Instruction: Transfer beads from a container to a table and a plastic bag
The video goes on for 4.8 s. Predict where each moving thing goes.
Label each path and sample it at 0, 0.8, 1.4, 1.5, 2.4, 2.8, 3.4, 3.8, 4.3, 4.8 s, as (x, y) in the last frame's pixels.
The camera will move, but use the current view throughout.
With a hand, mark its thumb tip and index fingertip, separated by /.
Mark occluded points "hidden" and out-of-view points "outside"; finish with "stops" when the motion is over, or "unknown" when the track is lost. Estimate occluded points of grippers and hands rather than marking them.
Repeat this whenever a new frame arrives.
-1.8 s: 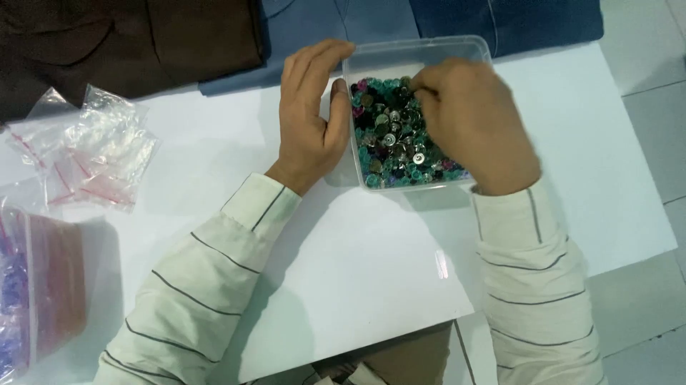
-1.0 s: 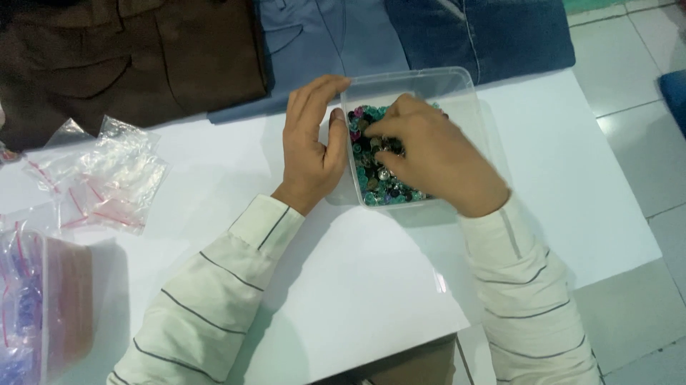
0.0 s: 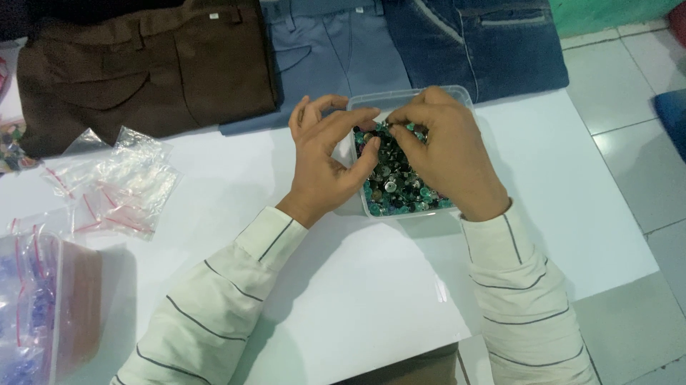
round metallic button: (387, 125) (361, 116) (305, 135) (285, 145) (262, 176) (253, 180) (248, 184) stops
round metallic button: hidden hidden (368, 129) (341, 140) (272, 175) (265, 179) (259, 183) stops
round metallic button: hidden hidden hidden hidden hidden hidden hidden hidden (389, 156) (385, 139)
left hand: (378, 138)/(381, 114) (358, 118)/(362, 107) (296, 141)/(297, 132) (272, 155)/(275, 147) (246, 187)/(251, 178) (231, 188)/(243, 177) (233, 194)/(251, 214) (230, 191)/(251, 206) (244, 181)/(267, 188) (380, 147)/(387, 131)
right hand: (393, 128)/(388, 122) (386, 171)/(377, 164) (369, 139)/(364, 133) (337, 156)/(333, 152) (267, 189)/(268, 189) (264, 195)/(262, 186) (262, 192)/(289, 217) (386, 177)/(381, 161) (399, 158)/(394, 153) (391, 142)/(386, 136)

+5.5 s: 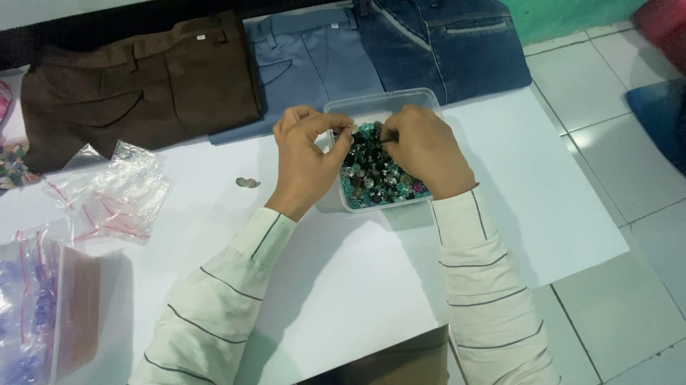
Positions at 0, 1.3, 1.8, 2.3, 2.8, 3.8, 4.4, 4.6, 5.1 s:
round metallic button: (354, 128) (285, 157) (228, 207) (237, 201) hidden hidden hidden hidden hidden
round metallic button: hidden (292, 150) (235, 210) (237, 206) hidden hidden hidden hidden hidden
left hand: (347, 133)/(353, 125) (285, 161)/(285, 150) (221, 215)/(224, 205) (231, 207)/(234, 200) (225, 205)/(231, 188) (277, 200)/(294, 226) (340, 153)/(359, 150) (333, 150)/(352, 140) (345, 143)/(349, 130)
right hand: (391, 145)/(385, 139) (297, 145)/(295, 143) (243, 210)/(236, 207) (245, 207)/(240, 204) (250, 207)/(253, 191) (332, 153)/(363, 196) (388, 150)/(381, 142) (372, 133)/(363, 123) (352, 142)/(347, 118)

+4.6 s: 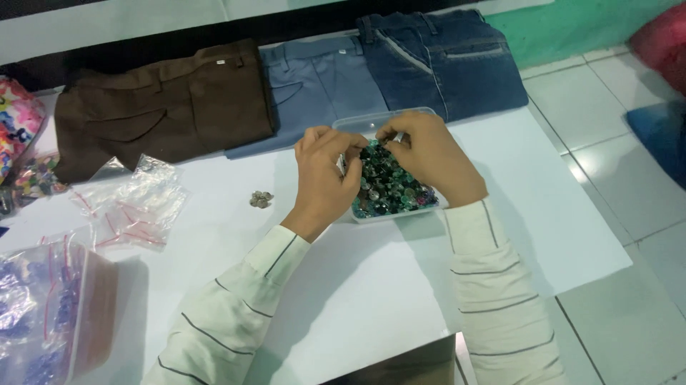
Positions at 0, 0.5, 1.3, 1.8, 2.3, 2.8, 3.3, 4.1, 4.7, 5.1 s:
round metallic button: hidden hidden hidden hidden (378, 152) (369, 155) (357, 153) (358, 147) (337, 154) (247, 213)
round metallic button: hidden hidden hidden hidden hidden hidden hidden hidden (346, 155) (268, 230)
left hand: (351, 158)/(369, 148) (363, 151)/(366, 139) (340, 158)/(360, 149) (338, 160)/(358, 149) (346, 159)/(360, 147) (361, 158)/(363, 159) (355, 151)/(357, 160) (352, 146)/(354, 157) (331, 156)/(334, 163) (240, 215)/(246, 217)
right hand: (388, 142)/(379, 134) (370, 150)/(365, 128) (389, 167)/(378, 157) (377, 186)/(368, 168) (387, 165)/(378, 153) (380, 156)/(374, 159) (378, 179)/(371, 170) (376, 158)/(370, 152) (349, 154)/(346, 151) (275, 230)/(266, 228)

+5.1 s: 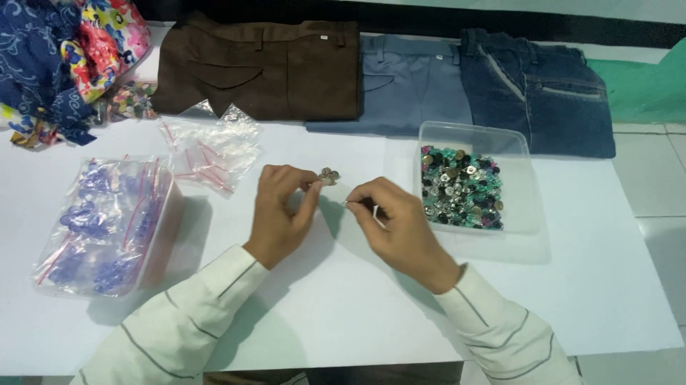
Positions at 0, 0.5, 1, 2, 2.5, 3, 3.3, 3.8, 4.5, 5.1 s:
round metallic button: (345, 203) (332, 194) (334, 196) hidden hidden hidden hidden hidden hidden hidden
left hand: (318, 182)/(321, 186) (317, 197)/(317, 199) (318, 194)/(315, 190) (320, 198)/(327, 178) (391, 198)/(416, 189) (417, 177)/(446, 168) (414, 171)/(439, 162) (415, 172)/(441, 162) (417, 172)/(440, 157) (430, 159)/(438, 151)
right hand: (351, 205)/(344, 201) (339, 196)/(336, 196) (341, 201)/(340, 196) (336, 208)/(336, 201) (453, 124)/(454, 132) (466, 166)/(458, 161) (466, 153)/(463, 143) (466, 156)/(459, 144) (460, 159)/(452, 149) (449, 151)/(445, 141)

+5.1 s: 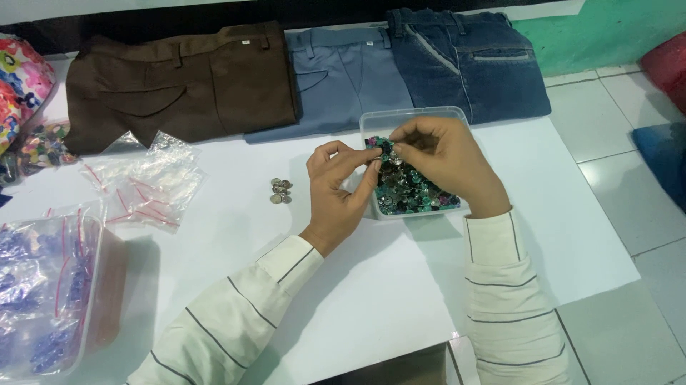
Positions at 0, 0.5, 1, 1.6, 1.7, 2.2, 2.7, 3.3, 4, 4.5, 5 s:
round metallic button: (383, 156) (383, 155) (373, 153) (321, 179) (303, 188) (301, 202) stops
round metallic button: hidden (409, 152) (385, 153) (341, 175) (322, 198) (313, 206) stops
left hand: (375, 162)/(381, 152) (376, 163)/(382, 152) (367, 160)/(373, 152) (316, 182)/(318, 177) (299, 192)/(300, 187) (294, 208)/(296, 205) stops
right hand: (394, 148)/(389, 139) (417, 155)/(412, 150) (394, 157)/(390, 157) (346, 182)/(343, 182) (327, 204)/(322, 205) (320, 208)/(321, 212) (316, 209)/(316, 211) (319, 206)/(317, 210) (318, 207)/(318, 206) (319, 197)/(319, 197) (322, 197)/(318, 199)

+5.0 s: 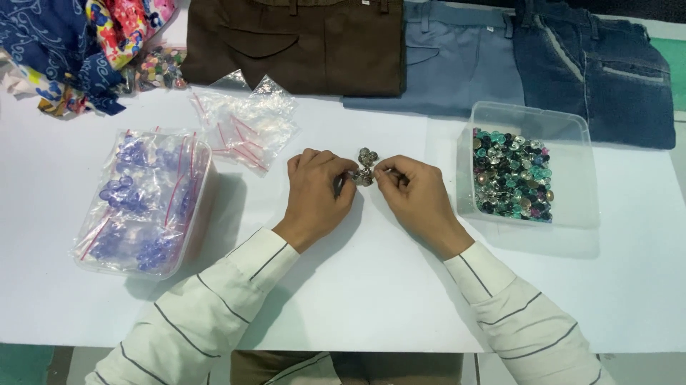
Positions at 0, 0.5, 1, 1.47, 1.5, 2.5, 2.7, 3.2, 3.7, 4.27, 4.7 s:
small clear zip bag: hidden hidden hidden hidden hidden (274, 105) (276, 92) (279, 99) (330, 155) (391, 105) (377, 105)
left hand: (348, 178)/(355, 171) (355, 164)/(362, 156) (354, 163)/(361, 153) (350, 178)/(348, 170) (350, 179)/(348, 171) (272, 129)/(273, 126) (271, 117)/(272, 110) (259, 106)/(262, 108) (313, 137)/(318, 131) (362, 138)/(366, 129) (361, 129)/(363, 128)
right hand: (381, 173)/(375, 174) (375, 163)/(371, 161) (380, 156)/(378, 155) (387, 166)/(383, 165) (386, 165)/(382, 166) (379, 169)/(375, 172) (380, 172)/(374, 174) (374, 182)/(369, 182) (352, 177)/(362, 142) (395, 118)/(388, 127) (383, 119)/(382, 122)

